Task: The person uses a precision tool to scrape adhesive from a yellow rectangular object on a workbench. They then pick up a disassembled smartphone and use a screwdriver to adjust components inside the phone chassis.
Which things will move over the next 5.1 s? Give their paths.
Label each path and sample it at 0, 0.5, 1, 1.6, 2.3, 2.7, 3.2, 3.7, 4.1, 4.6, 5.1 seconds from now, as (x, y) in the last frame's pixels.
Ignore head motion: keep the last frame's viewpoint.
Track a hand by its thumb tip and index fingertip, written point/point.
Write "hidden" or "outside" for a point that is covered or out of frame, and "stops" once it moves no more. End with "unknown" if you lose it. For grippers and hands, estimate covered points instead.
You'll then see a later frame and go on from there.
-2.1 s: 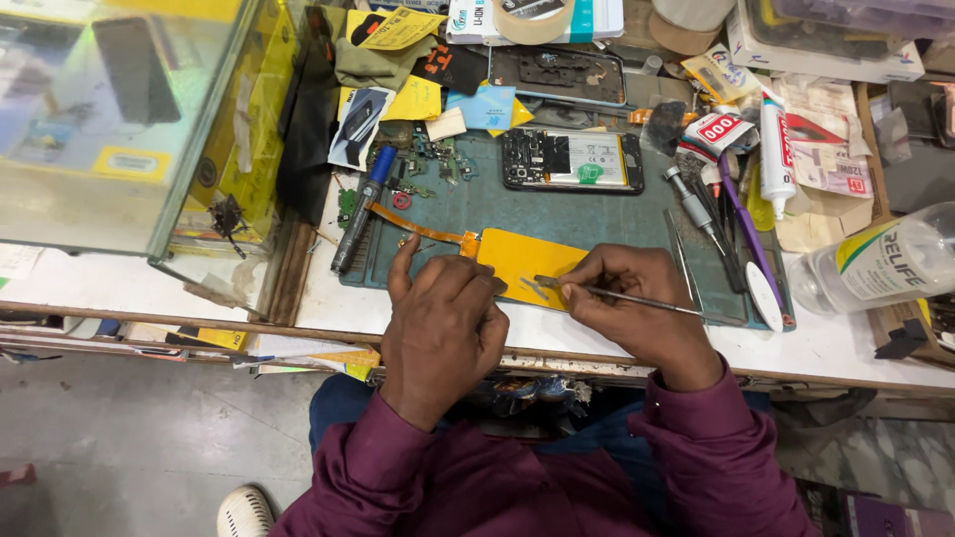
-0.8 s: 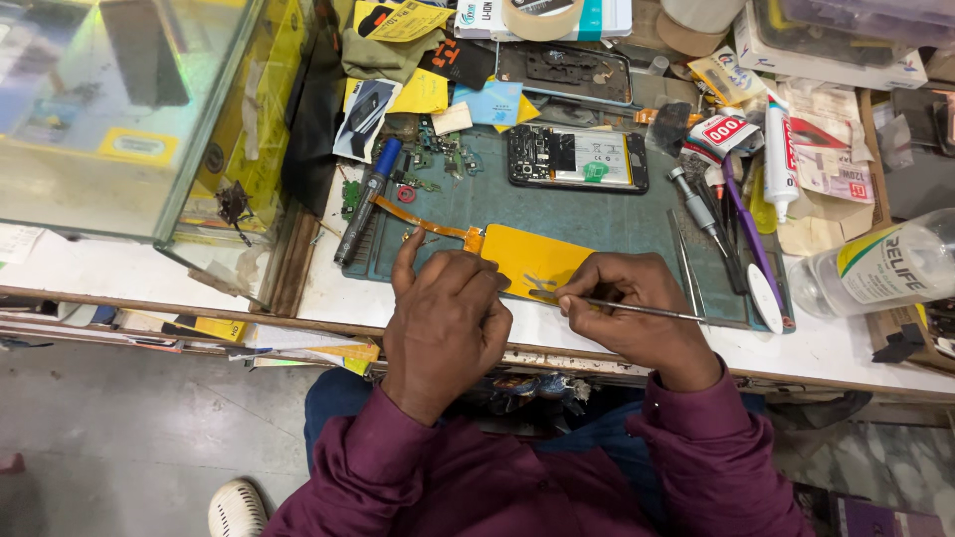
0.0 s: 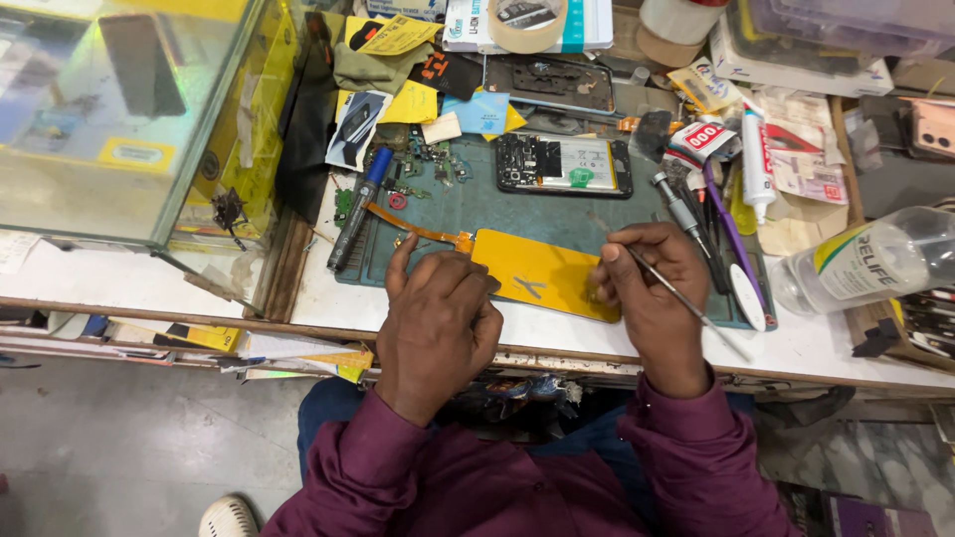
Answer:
thin metal scraping tool: (668, 288) (605, 247) (650, 249) (617, 238) (603, 218) (607, 221) (604, 218) (597, 219) (595, 221) (645, 214) (625, 219)
right hand: (602, 249)/(607, 238) (626, 238)/(658, 192) (677, 232)/(677, 221) (586, 254)/(583, 247) (555, 260)/(559, 252) (554, 259)/(560, 253) (554, 258)/(559, 253) (549, 263)/(553, 260) (549, 263)/(553, 259) (589, 236)/(595, 235) (560, 253)/(567, 247)

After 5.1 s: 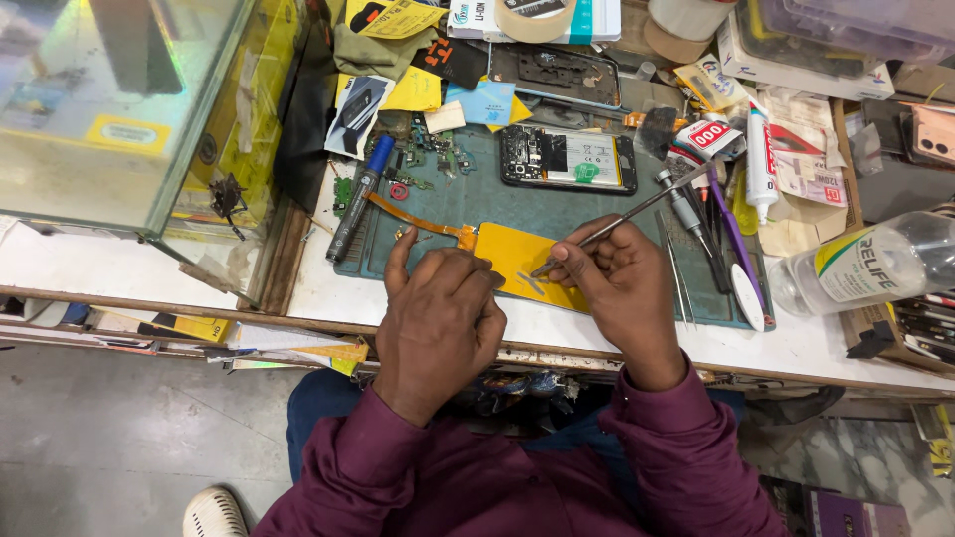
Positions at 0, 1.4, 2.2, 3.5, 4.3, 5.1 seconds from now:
thin metal scraping tool: (627, 216) (622, 215) (645, 215) (622, 218) (634, 223) (625, 265)
right hand: (561, 249)/(567, 243) (552, 246)/(561, 246) (577, 235)/(586, 232) (560, 244)/(566, 246) (569, 238)/(582, 242) (561, 269)/(556, 265)

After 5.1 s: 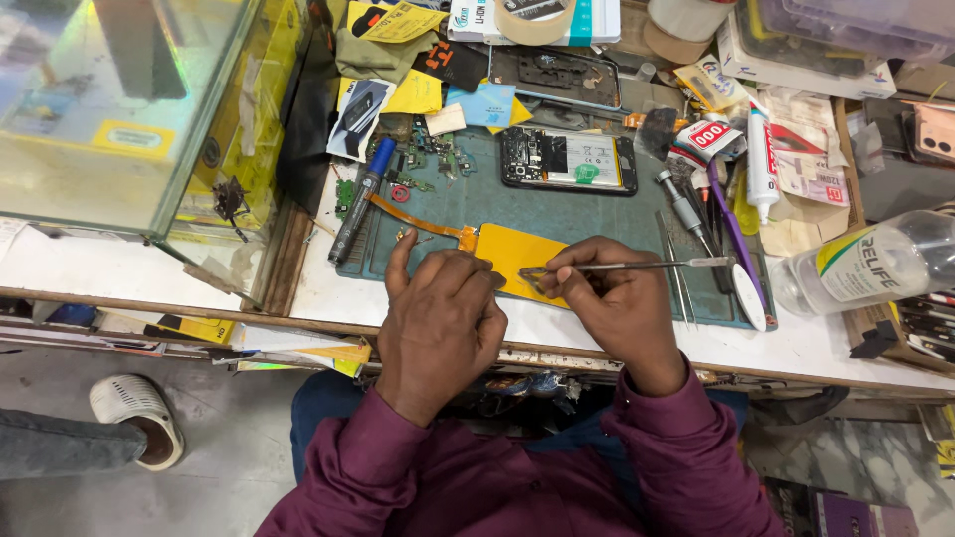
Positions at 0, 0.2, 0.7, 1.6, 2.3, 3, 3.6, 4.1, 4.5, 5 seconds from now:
thin metal scraping tool: (627, 265) (627, 267) (624, 269) (633, 263) (698, 267) (600, 259) (633, 282) (593, 276) (575, 277) (580, 293)
right hand: (563, 270)/(558, 266) (558, 275)/(552, 274) (554, 268)/(549, 268) (567, 262)/(562, 261) (615, 245)/(603, 234) (581, 260)/(585, 238) (590, 270)/(583, 255) (579, 271)/(572, 253) (561, 281)/(566, 260) (553, 293)/(563, 283)

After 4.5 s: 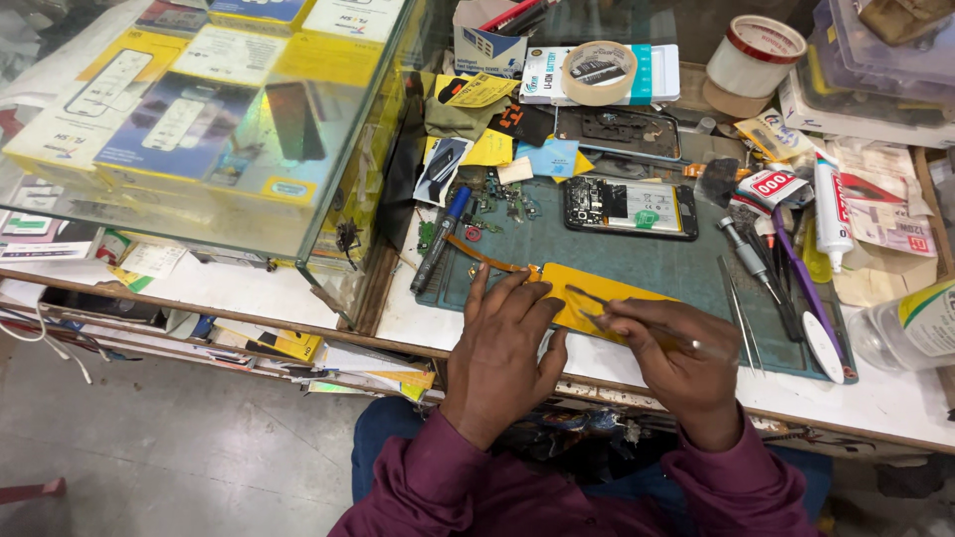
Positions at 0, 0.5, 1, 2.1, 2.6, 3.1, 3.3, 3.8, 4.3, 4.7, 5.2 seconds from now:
thin metal scraping tool: (634, 316) (639, 333) (626, 287) (647, 327) (637, 305) (654, 310) (648, 303) (652, 320) (652, 318) (649, 315) (648, 323)
right hand: (619, 319)/(625, 299) (611, 331)/(622, 322) (615, 315)/(617, 282) (630, 305)/(625, 306) (618, 304)/(619, 285) (630, 305)/(624, 299) (625, 309)/(621, 290) (626, 317)/(626, 304) (624, 308)/(625, 292) (625, 309)/(628, 296) (624, 317)/(625, 306)

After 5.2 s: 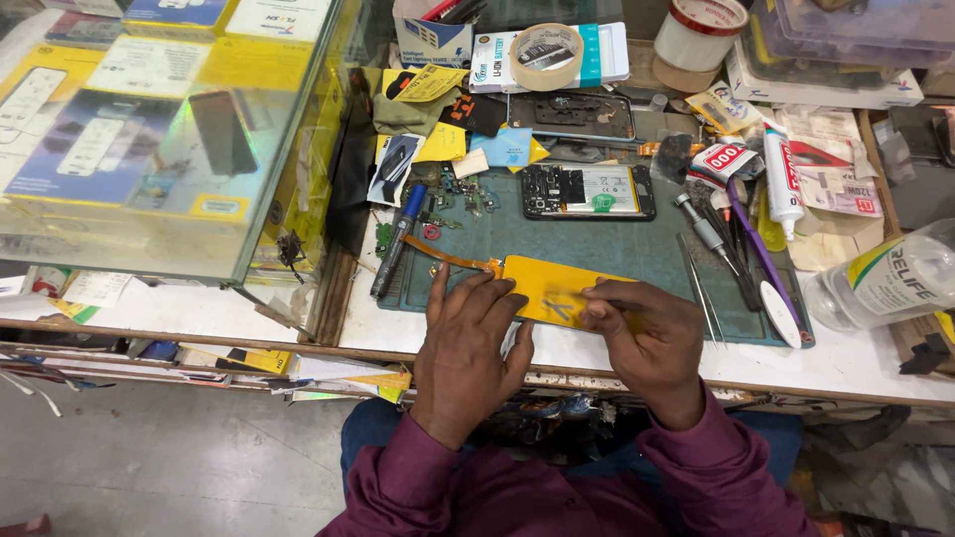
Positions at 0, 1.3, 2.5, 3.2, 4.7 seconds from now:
yellow phone display panel with flex cable: (566, 294) (566, 294) (566, 294) (566, 294) (592, 306)
thin metal scraping tool: (615, 306) (620, 301) (623, 311) (636, 304) (641, 295)
left hand: (525, 326)/(519, 301) (526, 326)/(521, 302) (526, 325)/(521, 301) (522, 325)/(517, 286) (491, 308)/(496, 291)
right hand: (591, 301)/(591, 290) (580, 309)/(585, 293) (600, 307)/(596, 290) (619, 300)/(620, 285) (614, 369)/(636, 278)

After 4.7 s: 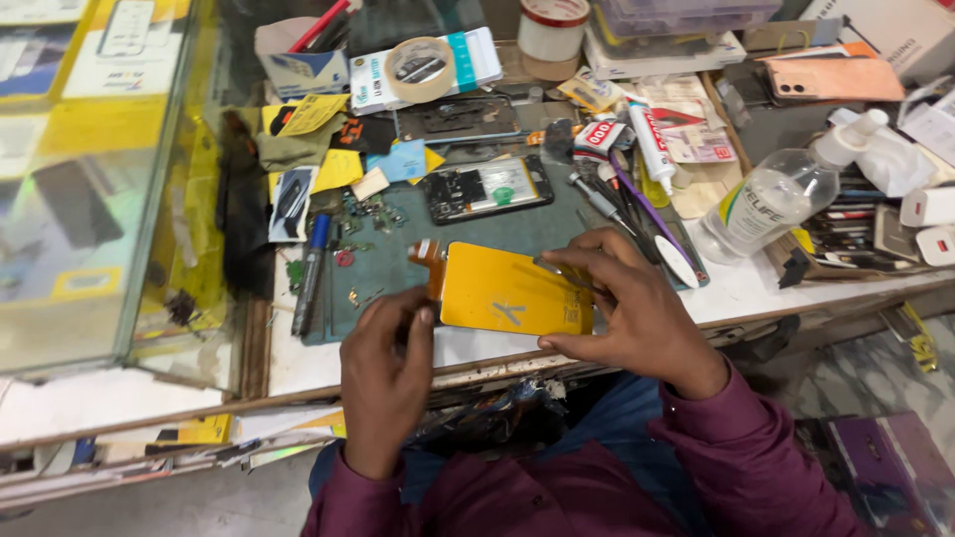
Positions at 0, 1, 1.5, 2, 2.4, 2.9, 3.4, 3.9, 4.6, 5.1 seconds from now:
yellow phone display panel with flex cable: (518, 292) (824, 111) (882, 109) (839, 106) stops
thin metal scraping tool: (560, 272) hidden hidden hidden hidden hidden hidden (602, 225) hidden hidden
left hand: (424, 318)/(426, 301) (463, 343)/(461, 296) (475, 352)/(468, 303) (474, 354)/(468, 306) (477, 357)/(470, 309) (484, 358)/(479, 312) (490, 355)/(482, 308) (493, 356)/(483, 311) (492, 347)/(483, 305) (490, 345)/(481, 303)
right hand: (551, 346)/(551, 258) (813, 205)/(905, 139) (860, 168)/(950, 150) (835, 135)/(904, 108) (837, 115)/(891, 101) (742, 197)/(743, 173) (634, 195)/(617, 184) (609, 244)/(622, 238) (522, 220)/(494, 143) (523, 221)/(492, 159)

